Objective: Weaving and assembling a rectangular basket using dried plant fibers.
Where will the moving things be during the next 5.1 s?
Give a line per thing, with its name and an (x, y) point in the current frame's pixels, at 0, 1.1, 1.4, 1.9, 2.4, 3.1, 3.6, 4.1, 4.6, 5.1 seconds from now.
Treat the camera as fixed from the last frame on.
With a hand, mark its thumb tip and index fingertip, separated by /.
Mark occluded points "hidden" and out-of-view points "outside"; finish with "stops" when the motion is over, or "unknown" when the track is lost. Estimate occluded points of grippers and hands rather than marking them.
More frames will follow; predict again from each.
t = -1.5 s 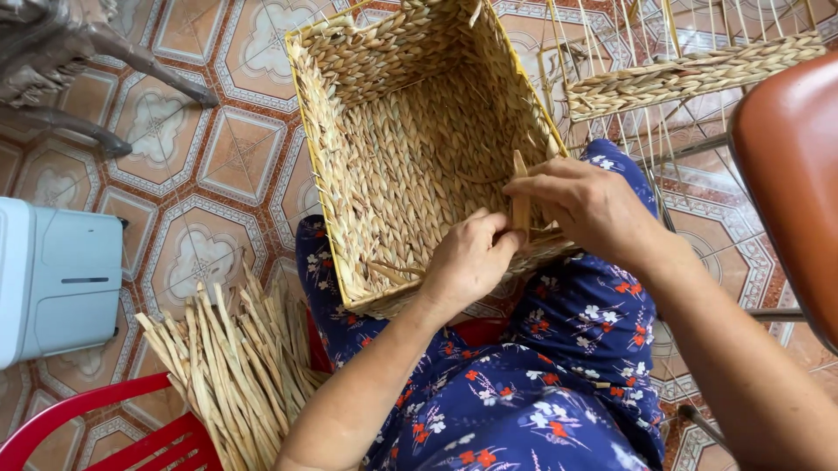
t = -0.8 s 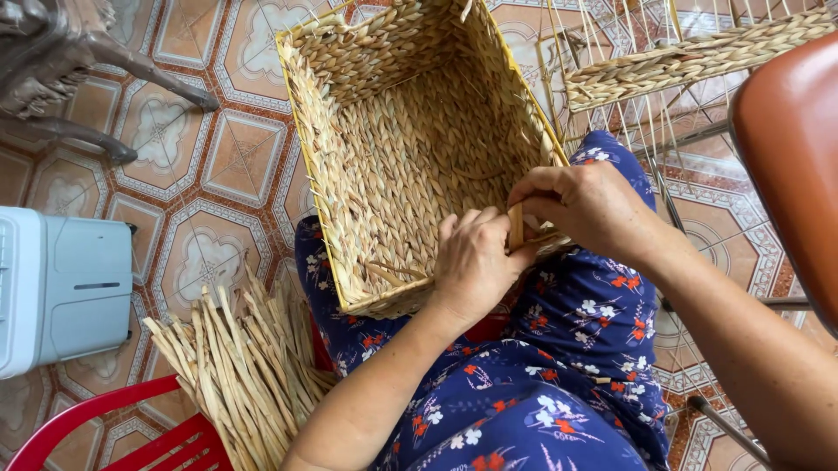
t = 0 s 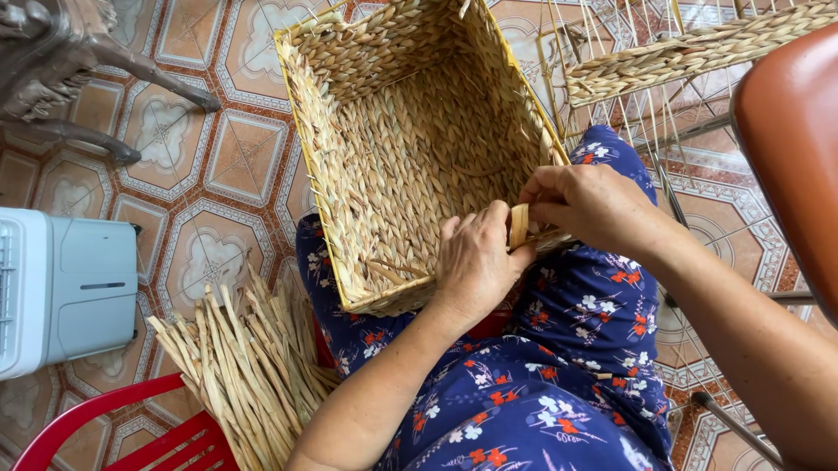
short dried fiber strip: (519, 225) (544, 239) (557, 252) (537, 207) (532, 195) (539, 220) (544, 224) (543, 222) (554, 231) (570, 237)
left hand: (532, 249)/(507, 227) (522, 228)/(514, 232) (518, 253)/(516, 239) (528, 235)/(523, 236) (523, 225)/(521, 224) (543, 249)/(526, 229) (545, 239)/(522, 226) (541, 225)/(526, 227) (544, 220)/(533, 230) (556, 254)/(550, 227)
right hand: (533, 213)/(531, 201) (558, 265)/(564, 256) (593, 272)/(598, 267) (541, 190)/(544, 180) (551, 207)/(521, 199) (544, 209)/(537, 194) (546, 227)/(546, 216) (550, 221)/(553, 216) (553, 248)/(567, 232) (585, 241)/(596, 241)

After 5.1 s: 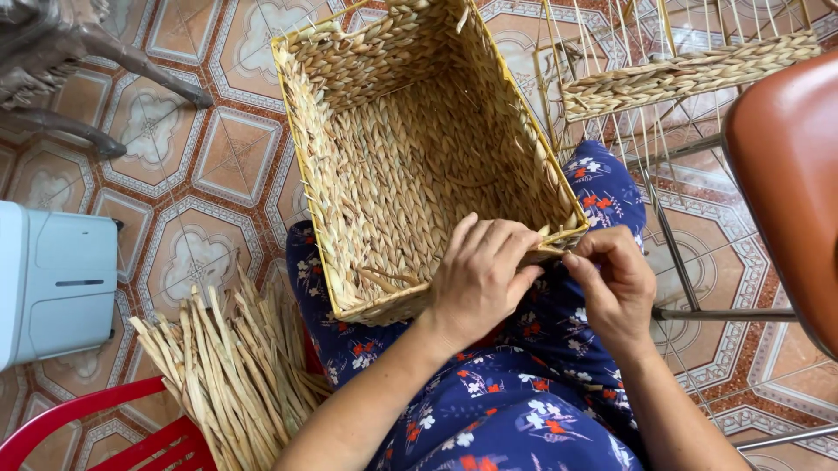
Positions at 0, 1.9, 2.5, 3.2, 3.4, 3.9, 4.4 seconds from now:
rectangular woven basket: (419, 157) (410, 179) (390, 192) (390, 192) (390, 192) (394, 190) (401, 184)
short dried fiber strip: (555, 249) hidden (476, 292) stops
long dried fiber strip: hidden outside outside (517, 292) (517, 302) (557, 282) (544, 273)
left hand: (541, 264)/(536, 238) (467, 243)/(468, 235) (500, 381)/(503, 338) (540, 365)/(540, 347) (539, 374)/(535, 358) (454, 280)/(448, 260) (466, 276)/(470, 272)
right hand: (569, 253)/(580, 253) outside (795, 257)/(806, 246) (541, 314)/(529, 282) (527, 296)/(517, 274) (613, 283)/(604, 261) (576, 278)/(570, 256)

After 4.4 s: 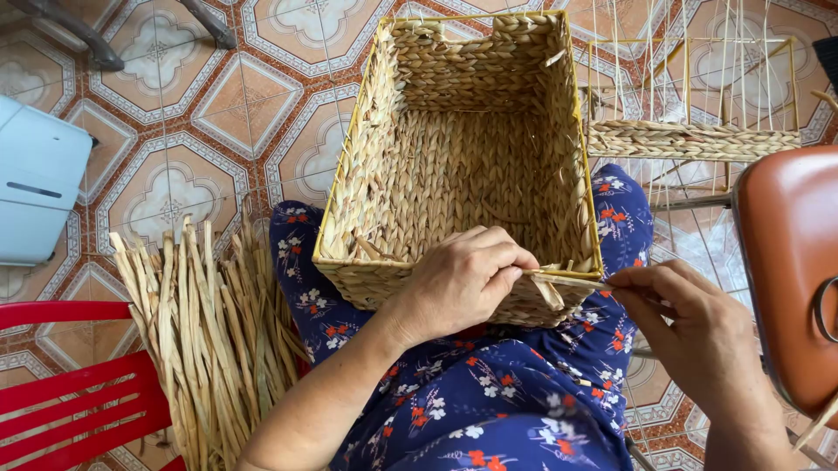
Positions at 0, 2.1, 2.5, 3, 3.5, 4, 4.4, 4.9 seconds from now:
long dried fiber strip: (596, 285) (646, 113) (611, 86) (632, 79) (651, 134) (627, 121) (619, 119) (684, 108)
left hand: (522, 271)/(525, 268) (541, 278)/(537, 271) (540, 267)/(527, 269) (534, 270)/(522, 269) (539, 271)/(530, 266) (537, 267)/(530, 270) (547, 292)/(533, 277) (544, 290)/(533, 268)
right hand: (619, 297)/(617, 276) (791, 58)/(726, 28) outside outside unknown

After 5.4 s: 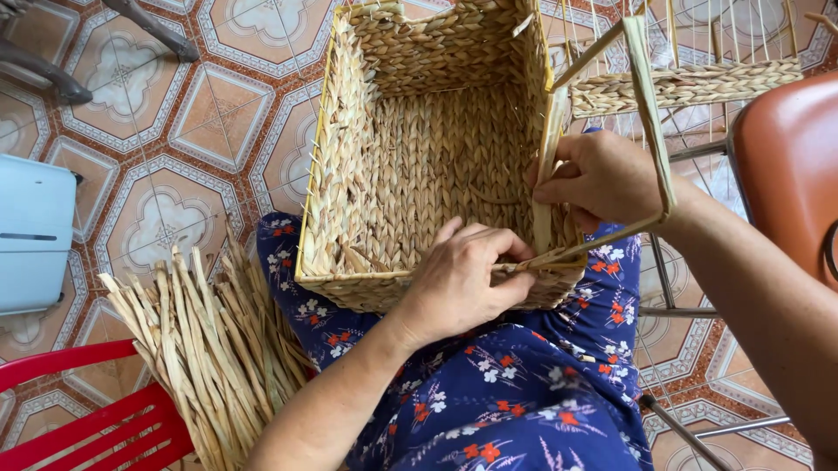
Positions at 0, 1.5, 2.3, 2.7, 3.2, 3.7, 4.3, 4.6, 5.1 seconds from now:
long dried fiber strip: (639, 72) (584, 367) (550, 358) (546, 317) (579, 88) (628, 93) (558, 60) (550, 63) (541, 74)
left hand: (531, 282)/(519, 264) (531, 254)/(522, 262) (516, 275)/(517, 263) (530, 267)/(530, 257) (526, 245)/(515, 254) (525, 242)/(512, 252) (524, 243)/(510, 254) (523, 249)/(514, 254) (533, 272)/(507, 246)
right hand: (536, 195)/(543, 191) (602, 355)/(579, 325) (583, 465)/(567, 449) (581, 371)/(579, 361) unknown

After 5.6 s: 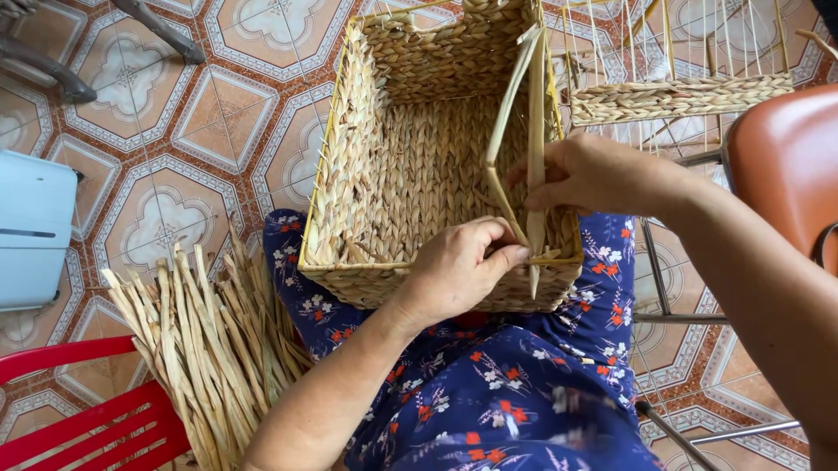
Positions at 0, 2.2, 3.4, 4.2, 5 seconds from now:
long dried fiber strip: (526, 105) (611, 99) (539, 119) (568, 100) (581, 100)

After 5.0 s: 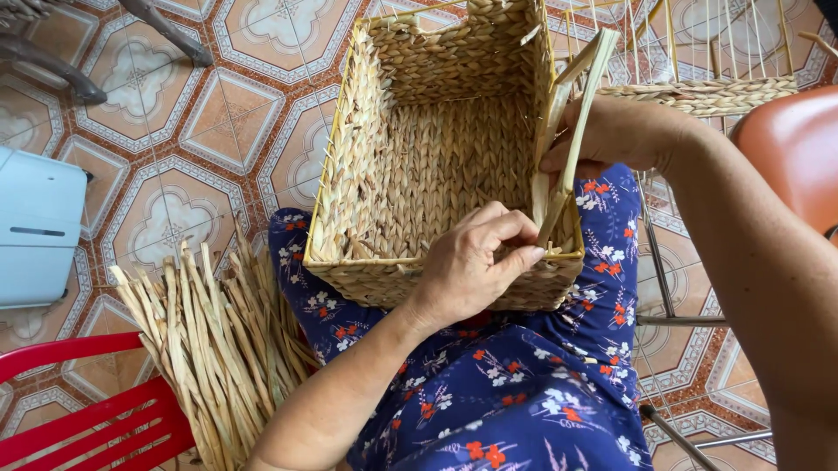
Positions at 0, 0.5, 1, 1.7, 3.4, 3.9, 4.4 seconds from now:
long dried fiber strip: (583, 105) (549, 117) (558, 115) (538, 158) (663, 131) (655, 116) (671, 71)
left hand: (539, 253)/(528, 243) (532, 252)/(522, 244) (533, 252)/(523, 243) (535, 254)/(522, 256) (546, 274)/(540, 256) (535, 262)/(527, 264) (546, 279)/(531, 266)
right hand: (542, 167)/(553, 178) (531, 181)/(548, 189) (531, 194)/(547, 208) (581, 231)/(584, 211) unknown

